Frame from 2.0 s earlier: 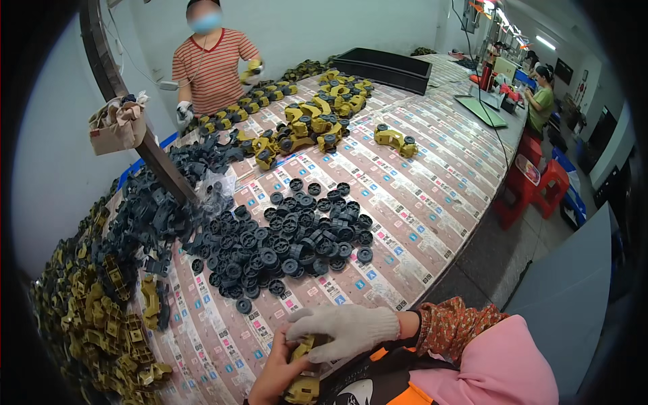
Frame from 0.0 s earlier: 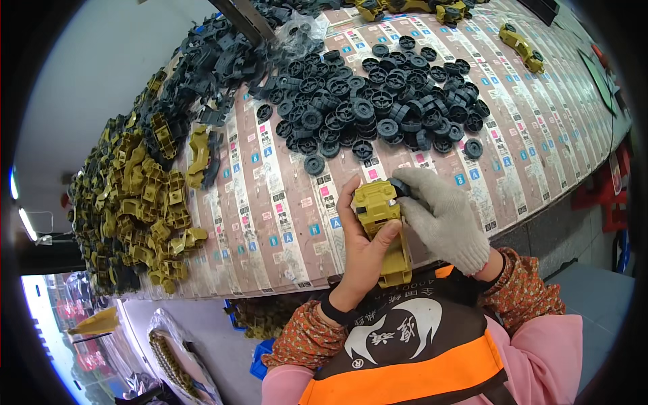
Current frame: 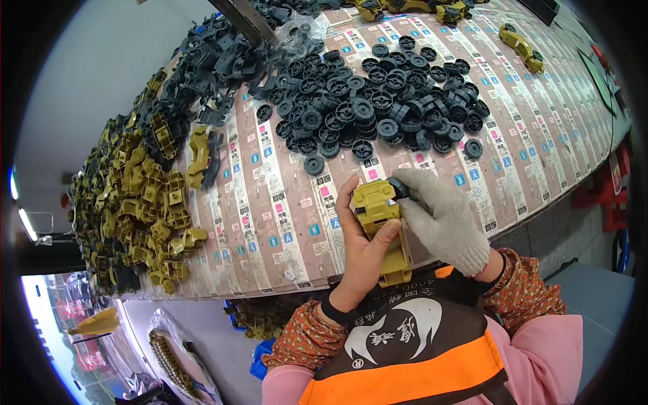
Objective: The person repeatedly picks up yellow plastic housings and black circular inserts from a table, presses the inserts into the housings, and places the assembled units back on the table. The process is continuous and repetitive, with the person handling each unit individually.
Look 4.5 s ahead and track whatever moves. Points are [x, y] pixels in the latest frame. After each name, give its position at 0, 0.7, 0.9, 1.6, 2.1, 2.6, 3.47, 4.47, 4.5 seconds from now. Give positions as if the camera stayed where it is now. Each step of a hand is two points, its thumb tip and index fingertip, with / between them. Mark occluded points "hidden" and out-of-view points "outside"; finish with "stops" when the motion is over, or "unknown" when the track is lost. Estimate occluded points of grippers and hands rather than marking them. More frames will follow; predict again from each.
yellow plastic toy car housing: [383, 229] [394, 235] [369, 225] [353, 218] [354, 219] [349, 214] hidden hidden hidden
yellow plastic toy car housing: [199, 154] [199, 154] [199, 154] [199, 154] [199, 154] [199, 154] [195, 153] [252, 233] [255, 236]
dark gray plastic chassis piece: [213, 160] [213, 160] [213, 160] [213, 160] [213, 160] [213, 160] [213, 160] [245, 207] [246, 192]
black plastic wheel: [399, 188] [376, 180] [370, 178] [339, 172] [343, 177] hidden hidden hidden hidden
black plastic wheel: [473, 149] [472, 149] [472, 149] [398, 232] [397, 229] hidden hidden hidden hidden
left hand: [399, 221]/[355, 179] [409, 221]/[376, 174] [371, 200]/[342, 169] [350, 195]/[304, 171] [359, 203]/[302, 175] [363, 207]/[290, 184] [199, 167]/[185, 161] [231, 220]/[240, 195] [234, 225]/[243, 199]
right hand: [408, 200]/[402, 175] [473, 155]/[471, 138] [475, 153]/[472, 138] [409, 240]/[394, 219] [410, 239]/[399, 212] [391, 269]/[388, 211] [399, 30]/[398, 22] [375, 152]/[371, 149] [375, 155]/[371, 152]

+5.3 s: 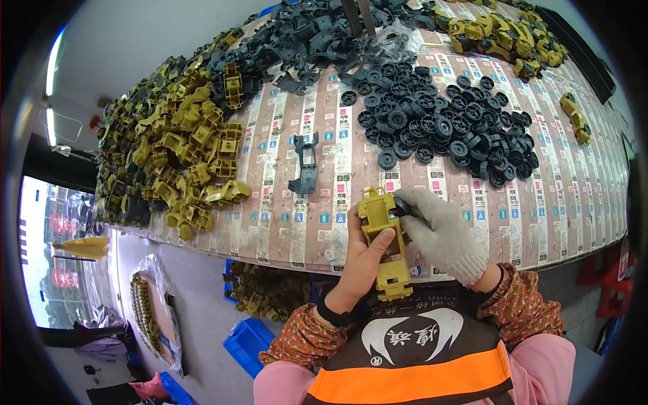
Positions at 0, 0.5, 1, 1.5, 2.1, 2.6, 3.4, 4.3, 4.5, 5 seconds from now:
yellow plastic toy car housing: [386, 243] [402, 246] [365, 227] [362, 222] [386, 228] [416, 246] [393, 220] [421, 229] [421, 231] [382, 212]
black plastic wheel: [400, 207] [416, 220] [365, 192] [358, 184] hidden hidden hidden hidden hidden hidden
black plastic wheel: hidden hidden hidden [402, 234] [436, 225] [465, 216] hidden [399, 203] [404, 203] hidden
black plastic wheel: hidden hidden hidden hidden hidden hidden [473, 137] [440, 204] [423, 193] [381, 169]
left hand: [389, 229]/[371, 202] [411, 244]/[392, 212] [361, 214]/[363, 203] [364, 207]/[356, 195] [404, 234]/[362, 200] [409, 239]/[401, 190] [389, 199]/[392, 187] [432, 233]/[405, 183] [433, 231]/[412, 181] [375, 189]/[379, 182]
right hand: [408, 218]/[401, 196] [420, 227]/[413, 212] [431, 152]/[431, 147] [408, 240]/[401, 222] [410, 265]/[401, 243] [456, 235]/[445, 209] [479, 139]/[480, 134] [446, 214]/[439, 194] [451, 207]/[445, 195] [464, 152]/[464, 142]

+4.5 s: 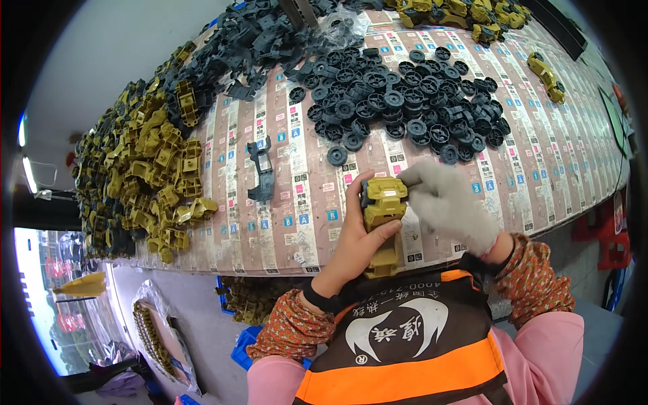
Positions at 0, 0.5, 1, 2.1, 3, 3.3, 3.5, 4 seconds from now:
yellow plastic toy car housing: [384, 223] [341, 208] [338, 204] [408, 43] hidden hidden hidden hidden
yellow plastic toy car housing: [186, 103] [186, 103] [186, 103] [186, 103] [186, 103] [186, 103] [185, 101] [229, 155]
black plastic wheel: [381, 182] [334, 163] [322, 158] hidden hidden hidden hidden hidden
black plastic wheel: hidden [413, 124] [383, 209] hidden hidden hidden hidden hidden
left hand: [399, 220]/[370, 170] [330, 185]/[336, 176] [324, 185]/[325, 173] [310, 171]/[284, 138] [208, 93]/[185, 88] [197, 110]/[183, 94] [190, 114]/[167, 100] [225, 191]/[232, 153]
right hand: [415, 192]/[407, 179] [421, 131]/[420, 120] [390, 219]/[384, 200] [430, 55]/[434, 66] [495, 99]/[484, 78] [513, 132]/[502, 109] [464, 133]/[451, 112] [329, 99]/[329, 94]

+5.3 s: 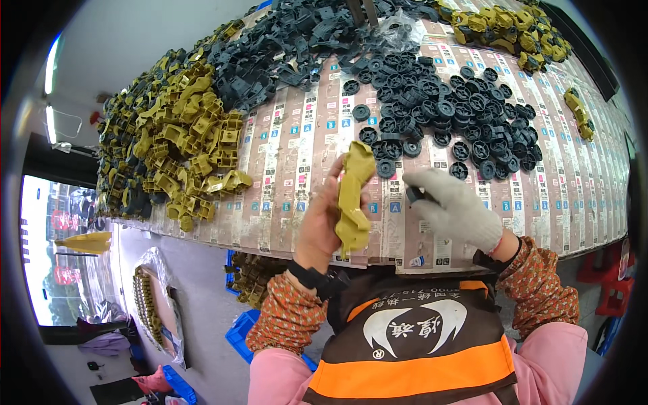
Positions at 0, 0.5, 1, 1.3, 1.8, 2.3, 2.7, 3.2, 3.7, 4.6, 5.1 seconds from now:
yellow plastic toy car housing: [353, 198] [381, 224] [378, 221] [367, 232] [378, 250] [386, 251] [396, 253] [431, 243] [419, 216] [426, 207] [418, 209]
black plastic wheel: [414, 193] [410, 198] [410, 213] [397, 227] [398, 216] [402, 220] [411, 220] [422, 199] [432, 179] [430, 172] hidden
black plastic wheel: hidden hidden hidden hidden hidden hidden hidden hidden [523, 154] [461, 233] [455, 239]
left hand: [327, 178]/[351, 157] [380, 209]/[375, 182] [385, 252]/[404, 230] [354, 231]/[329, 207] [373, 230]/[362, 201] [404, 246]/[368, 202] [404, 249]/[379, 207] [439, 243]/[425, 193] [422, 197]/[421, 185] [439, 198]/[413, 175] [413, 204]/[388, 175]
right hand: [422, 206]/[410, 180] [418, 208]/[410, 179] [419, 220]/[408, 200] [404, 234]/[398, 216] [408, 224]/[397, 198] [413, 226]/[401, 200] [420, 233]/[416, 207] [471, 204]/[463, 192] [527, 161]/[528, 147] [463, 244]/[466, 224] [457, 258]/[457, 236]

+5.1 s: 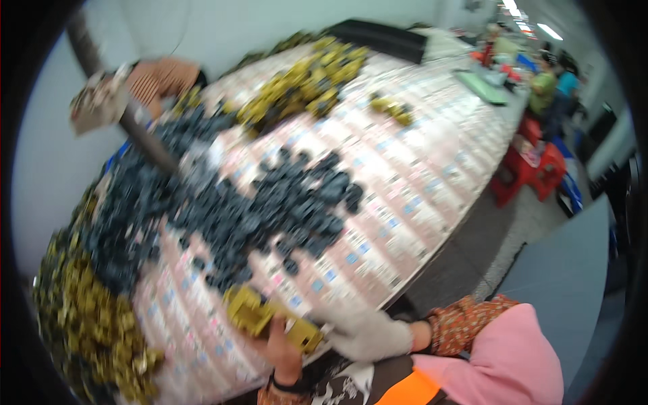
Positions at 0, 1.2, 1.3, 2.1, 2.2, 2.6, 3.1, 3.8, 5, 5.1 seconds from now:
yellow plastic toy car housing: [271, 319] [280, 307] [279, 307] [286, 325] [292, 326] [299, 326] [311, 326] [272, 324] [245, 306] [241, 295]
black plastic wheel: hidden hidden hidden [359, 220] [332, 251] [301, 286] [319, 299] [252, 288] [224, 281] [224, 281]
black plastic wheel: hidden hidden hidden hidden hidden hidden hidden [313, 263] [294, 306] [293, 307]
left hand: [271, 314]/[240, 303] [275, 309]/[264, 285] [275, 303]/[265, 283] [267, 311]/[275, 298] [274, 313]/[272, 293] [302, 313]/[268, 289] [324, 317]/[285, 287] [250, 307]/[239, 289] [245, 304]/[200, 298] [240, 299]/[197, 291]
right hand: [329, 333]/[316, 318] [320, 316]/[317, 304] [321, 323]/[316, 311] [362, 219]/[361, 211] [339, 253]/[333, 239] [308, 294]/[298, 276] [326, 302]/[313, 288] [321, 269]/[312, 255] [287, 337]/[274, 294] [278, 330]/[269, 287]

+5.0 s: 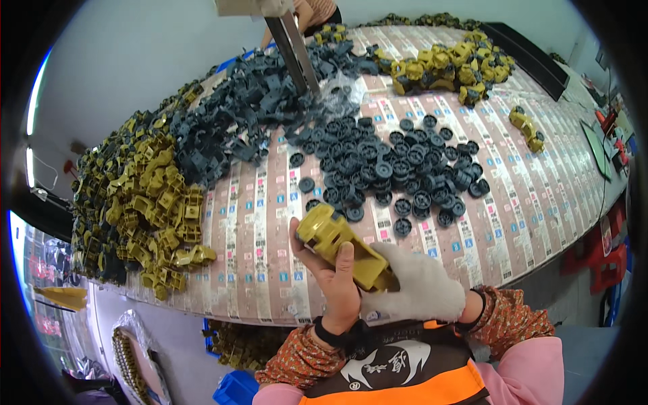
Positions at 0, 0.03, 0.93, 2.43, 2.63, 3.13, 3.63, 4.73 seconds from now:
yellow plastic toy car housing: [191, 214] [191, 214] [194, 212] [338, 282] [340, 284] [349, 285] [356, 285] [331, 266]
black plastic wheel: hidden hidden hidden [368, 239] [368, 245] [365, 256] [370, 254] [339, 237]
left hand: [351, 245]/[299, 221] [348, 238]/[299, 214] [198, 227]/[182, 217] [329, 273]/[342, 253] [331, 275]/[344, 257] [353, 277]/[341, 256] [363, 279]/[344, 254] [334, 256]/[334, 248]
right hand: [372, 294]/[377, 248] [369, 284]/[377, 239] [427, 89]/[427, 78] [374, 246]/[367, 224] [376, 254]/[366, 230] [371, 260]/[363, 242] [375, 266]/[370, 247] [392, 212]/[391, 206]

